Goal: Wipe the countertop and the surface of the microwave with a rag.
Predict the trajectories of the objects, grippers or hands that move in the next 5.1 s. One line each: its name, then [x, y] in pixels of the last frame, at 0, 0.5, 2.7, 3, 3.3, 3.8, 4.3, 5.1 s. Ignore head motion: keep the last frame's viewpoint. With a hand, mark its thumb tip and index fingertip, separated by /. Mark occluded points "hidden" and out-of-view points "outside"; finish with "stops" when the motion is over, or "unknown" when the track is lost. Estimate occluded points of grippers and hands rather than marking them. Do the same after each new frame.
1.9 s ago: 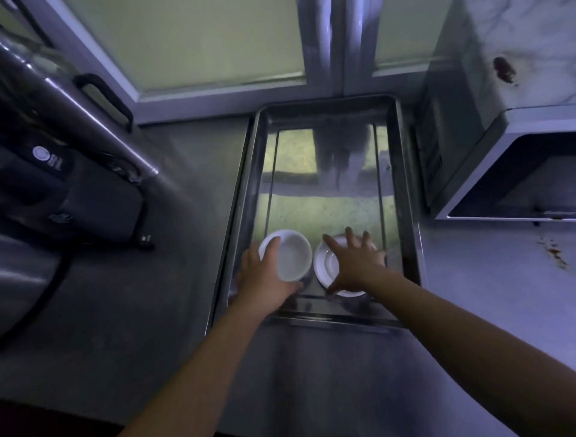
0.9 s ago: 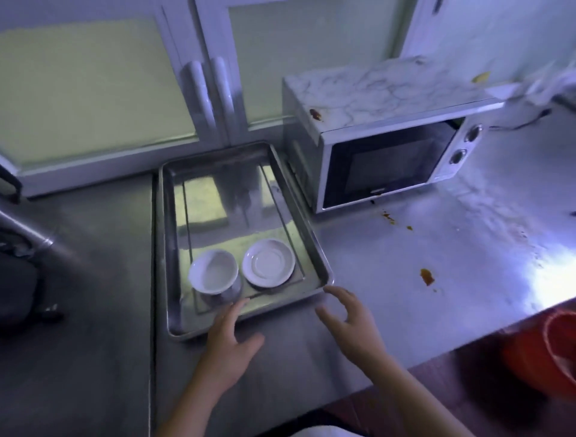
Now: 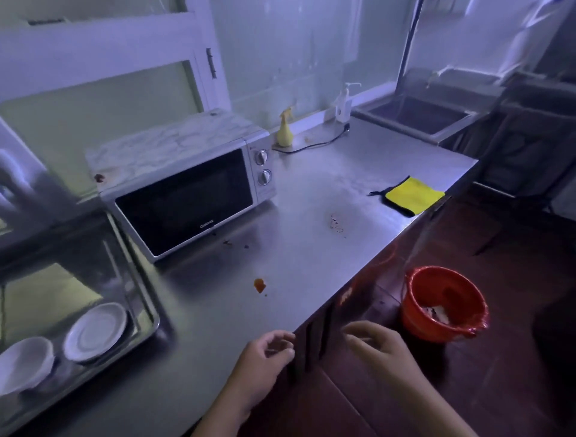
yellow rag with black trim: [412, 196] [412, 196] [405, 226] [376, 201] [340, 219] [332, 233] [366, 283] [374, 230]
left hand: [294, 354]/[295, 345] [375, 263]/[379, 257] [332, 260]/[308, 261] [323, 264]/[297, 265] [321, 269]/[295, 267] [320, 267]/[295, 264] [321, 267]/[296, 264] [360, 204]/[362, 208]
right hand: [346, 342]/[339, 339] [442, 262]/[438, 257] [411, 185]/[410, 194] [376, 193]/[362, 193] [338, 194]/[336, 200] [334, 229]/[319, 220] [377, 276]/[356, 271] [390, 190]/[375, 205]

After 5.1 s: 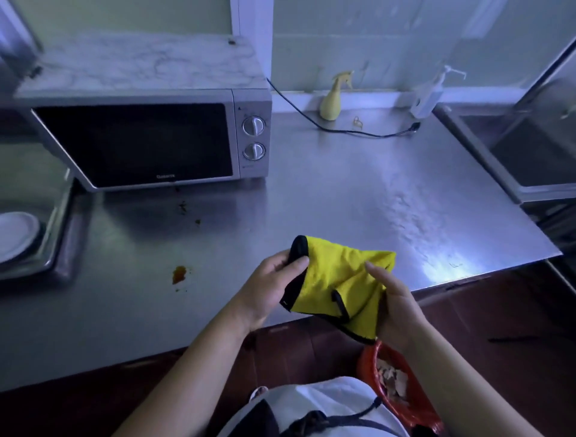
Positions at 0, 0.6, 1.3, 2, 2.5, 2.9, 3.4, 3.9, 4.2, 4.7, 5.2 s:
yellow rag with black trim: [340, 284] [300, 280] [244, 309] [157, 273] [172, 277] [228, 304] [275, 296] [376, 275] [416, 246] [395, 224] [327, 258]
left hand: [307, 260]/[315, 263] [272, 253]/[259, 273] [211, 312]/[227, 302] [196, 288]/[195, 280] [188, 260]/[167, 247] [257, 296]/[234, 275] [302, 296]/[289, 269] [396, 277]/[394, 257] [403, 224]/[417, 236] [380, 202]/[375, 191] [291, 251]/[270, 225]
right hand: [358, 265]/[338, 268] [324, 276]/[302, 273] [251, 263]/[245, 270] [300, 283]/[293, 287] [340, 308]/[331, 308] [308, 282]/[300, 285] [335, 270]/[328, 273] [448, 254]/[442, 246] [455, 251]/[447, 248] unknown

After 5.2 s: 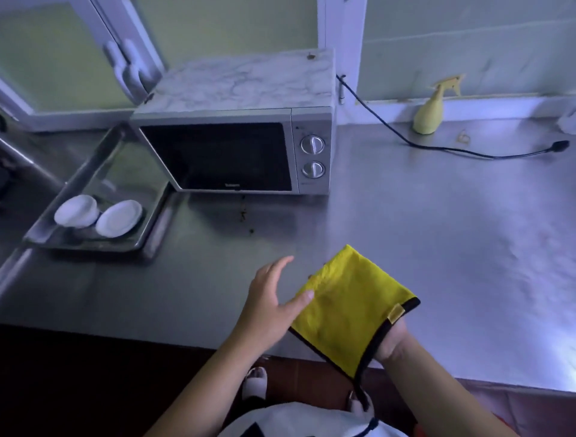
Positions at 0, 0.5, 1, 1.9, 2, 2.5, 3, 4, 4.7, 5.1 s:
yellow rag with black trim: [354, 309] [273, 291] [282, 255] [270, 222] [264, 214] [241, 209] [248, 257] [240, 342] [142, 429] [110, 328]
left hand: [309, 292]/[295, 258] [177, 271]/[170, 264] [175, 269]/[169, 255] [175, 268]/[166, 253] [175, 267]/[167, 253] [176, 268]/[167, 253] [176, 268]/[168, 255] [196, 359]/[197, 339] [138, 387]/[148, 360] [117, 298]/[129, 278]
right hand: [362, 277]/[329, 281] [282, 269]/[272, 271] [267, 256]/[281, 244] [254, 221]/[258, 213] [250, 212]/[253, 204] [217, 213]/[230, 193] [226, 276]/[232, 250] [236, 336]/[230, 335] [189, 411]/[174, 385] [107, 297]/[119, 299]

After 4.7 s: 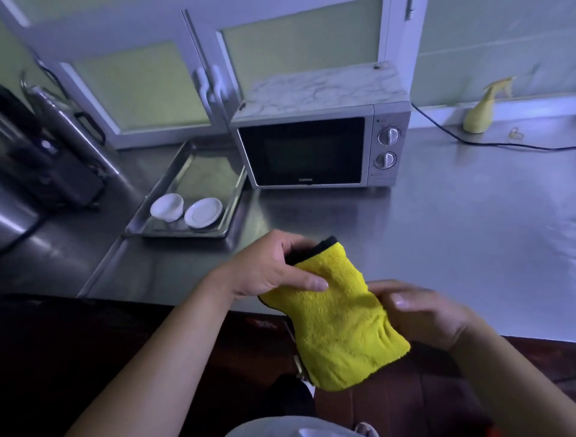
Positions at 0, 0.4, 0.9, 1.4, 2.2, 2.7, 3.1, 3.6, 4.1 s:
yellow rag with black trim: [335, 315] [278, 256] [225, 214] [381, 156] [410, 50] [382, 63] [385, 72] [384, 94] [375, 112]
left hand: [325, 285]/[332, 265] [280, 234]/[291, 218] [236, 188]/[244, 174] [295, 119]/[301, 105] [308, 103]/[299, 96] [307, 103]/[299, 96] [308, 100]/[298, 95] stops
right hand: [374, 300]/[334, 300] [293, 221]/[268, 243] [231, 202]/[232, 199] [391, 127]/[384, 136] [393, 19]/[393, 42] [356, 65]/[362, 60] [357, 79]/[368, 69] [351, 117]/[372, 88] [361, 123]/[356, 111]

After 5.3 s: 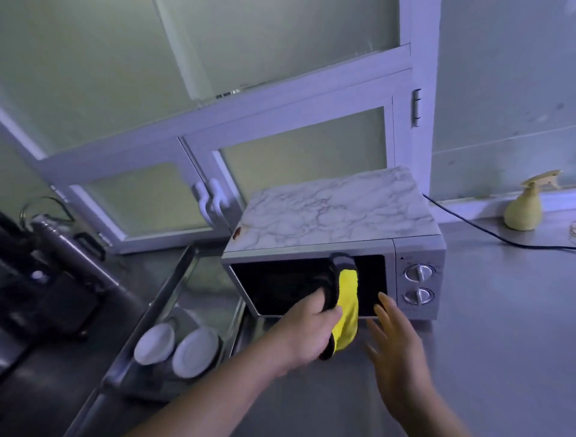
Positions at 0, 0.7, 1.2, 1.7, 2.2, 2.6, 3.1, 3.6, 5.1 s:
yellow rag with black trim: [340, 305] [316, 258] [305, 236] [252, 223] [248, 237] [257, 214] [240, 249] [250, 231] [281, 220]
left hand: [338, 303]/[348, 301] [216, 258]/[223, 248] [245, 266]/[232, 239] [244, 267]/[231, 244] [240, 265]/[229, 246] [242, 274]/[232, 254] [243, 281]/[241, 260] [246, 288]/[233, 260] [236, 230]/[244, 232]

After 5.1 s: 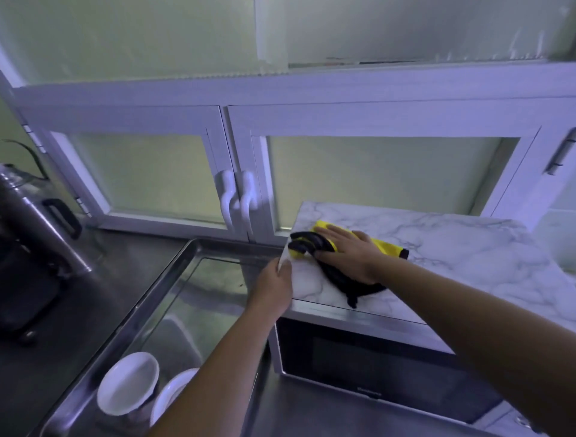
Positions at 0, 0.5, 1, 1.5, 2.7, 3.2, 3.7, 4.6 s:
yellow rag with black trim: [347, 257] [341, 223] [413, 310] [386, 225] [446, 260] [491, 250] [522, 261] [314, 312]
left hand: [284, 258]/[291, 261] [280, 257]/[288, 266] [297, 254]/[279, 250] [310, 255]/[292, 238] [335, 254]/[305, 235] [335, 254]/[304, 235] [334, 255]/[304, 237] [285, 230]/[297, 234]
right hand: [315, 252]/[314, 227] [311, 217]/[316, 205] [387, 322]/[359, 287] [357, 214]/[366, 201] [411, 248]/[417, 227] [458, 240]/[460, 217] [499, 246]/[517, 232] [281, 314]/[298, 285]

